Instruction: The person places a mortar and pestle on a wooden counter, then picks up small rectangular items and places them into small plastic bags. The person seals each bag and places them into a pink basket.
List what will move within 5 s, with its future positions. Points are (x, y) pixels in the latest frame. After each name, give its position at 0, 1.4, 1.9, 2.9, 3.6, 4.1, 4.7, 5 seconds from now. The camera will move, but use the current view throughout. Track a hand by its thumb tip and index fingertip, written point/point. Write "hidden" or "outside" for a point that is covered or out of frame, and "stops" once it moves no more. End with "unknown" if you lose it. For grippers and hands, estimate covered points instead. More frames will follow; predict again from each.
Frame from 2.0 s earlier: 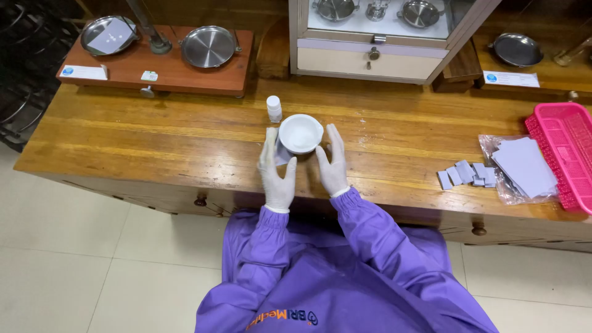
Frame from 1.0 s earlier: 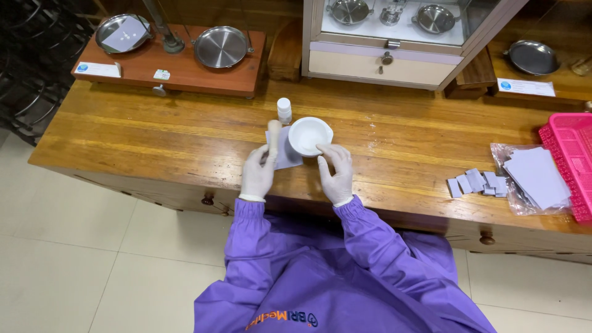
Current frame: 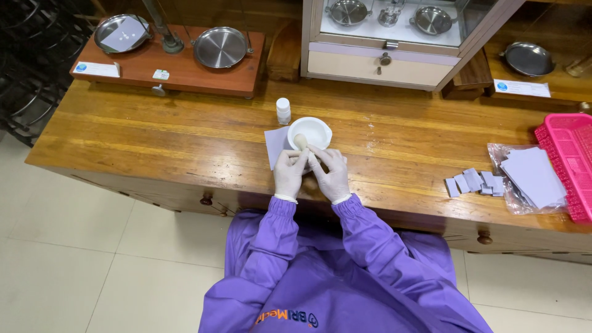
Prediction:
white ceramic mortar: (310, 135) (313, 129) (324, 112) (326, 108) stops
cream ceramic pestle: (305, 150) (318, 113) stops
single lavender paper sheet: (277, 146) (277, 146) (277, 146) (277, 137) (251, 129) (229, 114) (216, 42) (224, 45)
left hand: (308, 149)/(303, 152) (291, 138)/(287, 130) (314, 125)/(306, 112) (253, 151)/(254, 139) (255, 133)/(255, 131) (232, 119)/(232, 114) (229, 116)/(237, 109) (229, 117)/(237, 110)
right hand: (309, 158)/(308, 146) (338, 142)/(339, 127) (333, 127)/(344, 111) (276, 166)/(272, 147) (254, 154)/(250, 143) (245, 123)/(239, 108) (222, 52)/(218, 37) (218, 51)/(224, 44)

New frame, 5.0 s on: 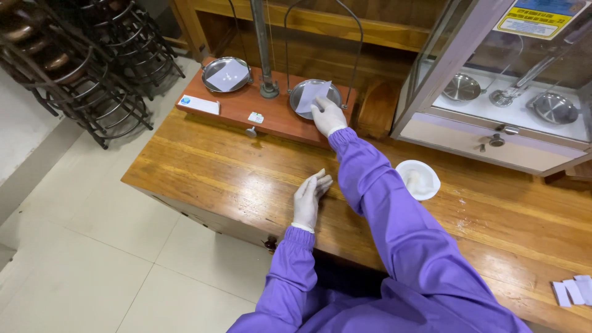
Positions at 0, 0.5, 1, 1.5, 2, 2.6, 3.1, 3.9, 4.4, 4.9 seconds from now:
white ceramic mortar: (418, 180) (418, 180) (418, 180) (418, 180) (418, 180) (418, 180) (418, 180) (397, 183) (391, 172) (385, 173)
small white bottle: (366, 172) (366, 172) (366, 172) (366, 172) (366, 172) (366, 172) (366, 172) (364, 163) (364, 154) (359, 152)
left hand: (315, 177)/(323, 170) (309, 176)/(318, 169) (351, 221)/(356, 210) (452, 292)/(449, 253) (454, 288)/(448, 248) (440, 268)/(436, 232) (381, 213)/(375, 177) (374, 165)/(368, 158) (371, 153)/(366, 147) (362, 149)/(347, 141)
right hand: (310, 106)/(316, 98) (309, 114)/(321, 97) (423, 277)/(419, 265) (478, 290)/(481, 271) (460, 287)/(461, 260) (453, 275)/(448, 251) (458, 271)/(455, 246) (414, 184)/(419, 178) (409, 171)/(412, 166) (423, 196)/(420, 188)

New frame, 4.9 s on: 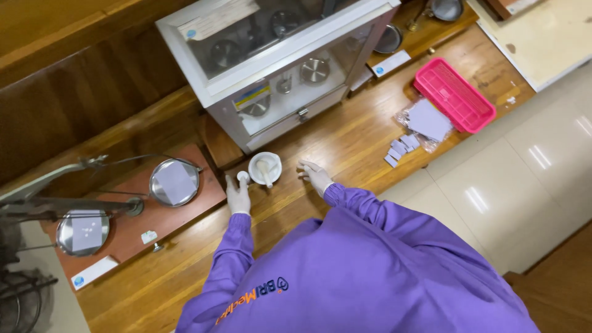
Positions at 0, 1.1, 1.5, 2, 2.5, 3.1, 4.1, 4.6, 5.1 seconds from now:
small white bottle: (243, 178) (259, 172) stops
single lavender paper sheet: (175, 181) (175, 181) (175, 181) (175, 181) (175, 181) (175, 181) (175, 181) (175, 181) (183, 170)
stack of lavender papers: (429, 120) (429, 120) (455, 117) (453, 110) (448, 112) (379, 186) (348, 196) (237, 226) (244, 220)
left hand: (243, 175)/(228, 174) (379, 169)/(372, 150) (403, 184)/(402, 166) (413, 189)/(414, 173) (407, 196)/(408, 182) (387, 198)/(381, 188) (351, 210)/(345, 203) (243, 242)/(234, 243) (248, 238)/(240, 238)
right hand: (304, 165)/(299, 160) (443, 148)/(446, 140) (457, 139)/(463, 127) (458, 131)/(465, 112) (463, 132)/(458, 124) (405, 191)/(396, 187) (368, 202)/(361, 196) (236, 204)/(228, 203) (197, 192)/(188, 189)

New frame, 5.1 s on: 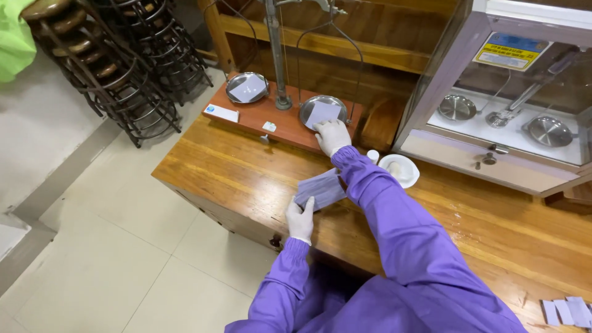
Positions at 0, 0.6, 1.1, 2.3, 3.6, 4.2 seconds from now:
single lavender paper sheet: (323, 116) (323, 139) (381, 238) hidden hidden hidden
stack of lavender papers: (320, 190) (322, 190) (377, 253) (446, 299) (446, 300) (439, 299)
left hand: (313, 197)/(307, 191) (314, 196)/(309, 190) (376, 250)/(370, 230) (443, 305)/(443, 282) (430, 293)/(436, 277) (431, 295)/(438, 281)
right hand: (316, 135)/(313, 127) (328, 140)/(324, 134) (401, 251)/(398, 243) (460, 308)/(468, 297) (469, 318)/(501, 301) (458, 322)/(464, 295)

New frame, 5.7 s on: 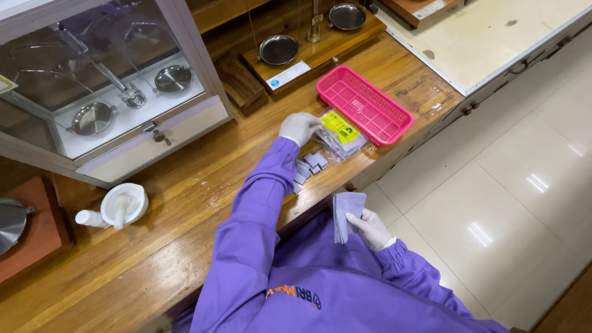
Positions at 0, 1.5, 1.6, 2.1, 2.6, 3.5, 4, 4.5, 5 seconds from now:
stack of lavender papers: (348, 215) (271, 238) (275, 230) (268, 221) hidden hidden hidden hidden hidden
clear plastic bag with yellow label: (339, 133) (209, 257) (212, 255) (228, 247) (223, 249) (225, 246) (209, 261) (196, 286) (188, 313)
left hand: (321, 128)/(322, 125) (246, 243)/(243, 254) (254, 242)/(251, 252) (259, 240)/(255, 250) (257, 240)/(252, 248) (282, 276)/(270, 249) (242, 265)/(243, 260) (219, 287)/(225, 292) (187, 299)/(182, 304)
right hand: (345, 213)/(345, 213) (264, 245)/(266, 235) (268, 234)/(271, 226) (269, 229)/(264, 221) (262, 236)/(254, 232) (273, 232)/(265, 231) (254, 260)/(244, 255) (240, 249)/(234, 250) (236, 247)/(229, 238)

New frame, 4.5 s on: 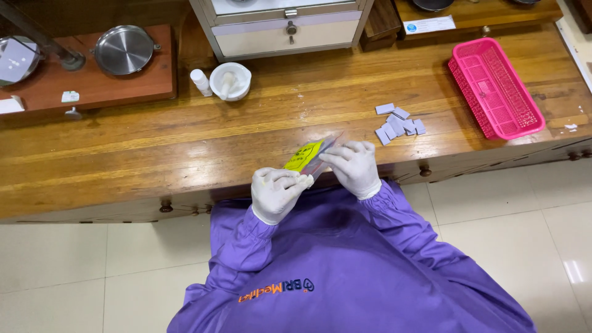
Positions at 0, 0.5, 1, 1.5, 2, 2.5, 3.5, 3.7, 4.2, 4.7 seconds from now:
clear plastic bag with yellow label: (310, 158) (303, 174) (263, 174) (196, 136) (194, 148) (213, 153) (228, 142) (226, 143) (226, 144) (220, 144)
left hand: (308, 177)/(310, 184) (282, 170)/(278, 172) (236, 168)/(230, 168) (150, 145)/(145, 137) (181, 179)/(177, 168) (186, 119)/(188, 114) (253, 162)/(246, 162) (251, 162)/(245, 163) (245, 163)/(235, 163) (239, 164)/(234, 161)
right hand: (326, 160)/(321, 158) (327, 155)/(324, 144) (290, 171)/(294, 169) (230, 127)/(234, 128) (226, 157)/(224, 157) (236, 163)/(234, 156) (271, 163)/(263, 157) (267, 148)/(260, 145) (260, 143)/(255, 138) (245, 150)/(240, 146)

